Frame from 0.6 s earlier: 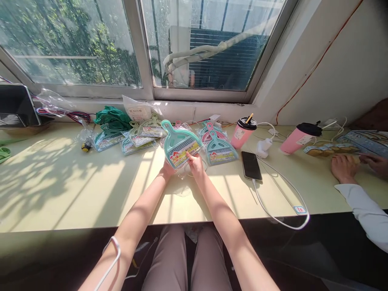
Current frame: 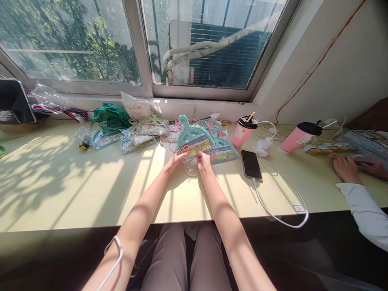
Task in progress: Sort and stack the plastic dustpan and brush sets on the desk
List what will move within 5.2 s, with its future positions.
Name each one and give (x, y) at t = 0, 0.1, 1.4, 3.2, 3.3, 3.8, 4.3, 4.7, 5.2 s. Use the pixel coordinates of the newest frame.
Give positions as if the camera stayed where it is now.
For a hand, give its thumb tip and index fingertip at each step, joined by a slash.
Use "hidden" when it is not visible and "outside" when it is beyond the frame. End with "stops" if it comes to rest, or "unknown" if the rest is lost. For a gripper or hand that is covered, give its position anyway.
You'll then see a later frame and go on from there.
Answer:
teal dustpan and brush set: (193, 140) (193, 140) (189, 139) (184, 141) (183, 138) (181, 142) (188, 146) (187, 147) (190, 140)
left hand: (182, 148)/(185, 142) (182, 148)/(185, 142) (187, 154)/(186, 147) (182, 152)/(180, 143) (178, 151)/(176, 142) (176, 153)/(175, 144) (183, 159)/(184, 153) (183, 161)/(184, 153) (183, 148)/(182, 142)

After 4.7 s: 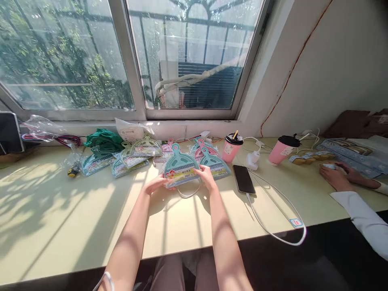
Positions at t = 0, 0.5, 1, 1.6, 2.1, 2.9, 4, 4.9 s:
teal dustpan and brush set: (180, 166) (183, 158) (204, 160) (213, 167) (210, 153) (208, 150) (210, 156) (210, 156)
pink dustpan: (167, 151) (167, 151) (167, 151) (167, 151) (167, 151) (167, 151) hidden (174, 168)
pink hand brush: (167, 151) (167, 151) (167, 151) (167, 151) (167, 151) (167, 151) hidden (174, 165)
yellow label card: hidden hidden (169, 156) (169, 156) (169, 156) (169, 156) hidden (178, 177)
clear plastic bag: hidden hidden (169, 152) (169, 152) (169, 152) (169, 152) hidden (177, 169)
left hand: (177, 180)/(178, 172) (176, 167)/(175, 160) (180, 166)/(185, 166) (166, 160)/(175, 166) (165, 162)/(168, 162) (166, 161)/(169, 164) (156, 164)/(155, 164) (171, 163)/(172, 156)
right hand: (191, 168)/(193, 165) (195, 164)/(195, 162) (214, 169)/(213, 166) (208, 170)/(210, 160) (202, 156)/(202, 149) (201, 149)/(204, 142) unknown

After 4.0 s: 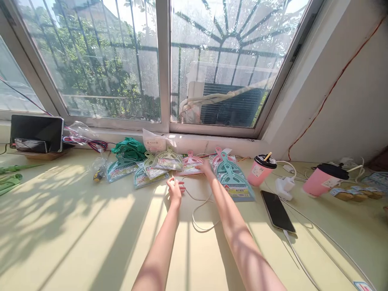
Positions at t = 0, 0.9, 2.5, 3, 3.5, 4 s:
yellow label card: hidden (201, 197) (209, 189) stops
left hand: (176, 179)/(175, 179) (195, 180)/(195, 172) unknown

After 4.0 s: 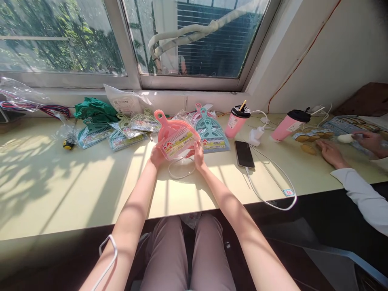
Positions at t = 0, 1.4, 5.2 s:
pink dustpan: (176, 137) (175, 145) (172, 156)
pink hand brush: (176, 135) (172, 144) hidden
yellow label card: (180, 144) (182, 150) (218, 164)
clear plastic bag: (179, 139) (174, 133) (123, 137)
left hand: (166, 138)/(170, 132) (144, 130)/(156, 128) (156, 146)/(155, 146)
right hand: (191, 141)/(191, 141) (184, 147)/(190, 145) unknown

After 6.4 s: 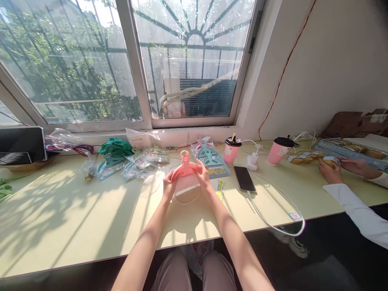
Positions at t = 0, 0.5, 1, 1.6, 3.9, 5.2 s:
pink dustpan: (185, 179) (186, 180) (185, 177) (182, 178) (186, 170) (182, 170)
pink hand brush: (186, 175) (186, 176) (184, 173) (182, 173) (185, 168) (181, 168)
yellow label card: (220, 190) (220, 190) (220, 190) (220, 190) (189, 178) (184, 177)
right hand: (192, 168)/(193, 164) (194, 169)/(192, 170) (191, 168)/(191, 167) (178, 161)/(181, 167) (196, 168)/(203, 162) (201, 170)/(199, 169)

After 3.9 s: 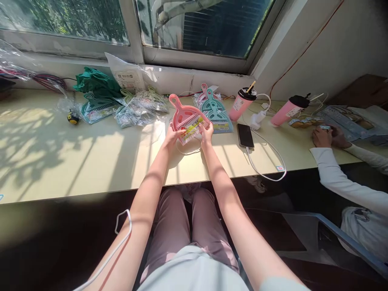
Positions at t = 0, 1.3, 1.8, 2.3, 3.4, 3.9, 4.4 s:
pink dustpan: (187, 120) (184, 119) (189, 121) (188, 121) hidden hidden (191, 132)
pink hand brush: (186, 118) (183, 118) (187, 118) (187, 118) hidden hidden (188, 130)
yellow label card: (192, 129) (188, 126) (192, 127) (191, 132) hidden hidden (196, 137)
clear plastic bag: (137, 112) (137, 112) (137, 112) (137, 112) (137, 112) (145, 106) (155, 124)

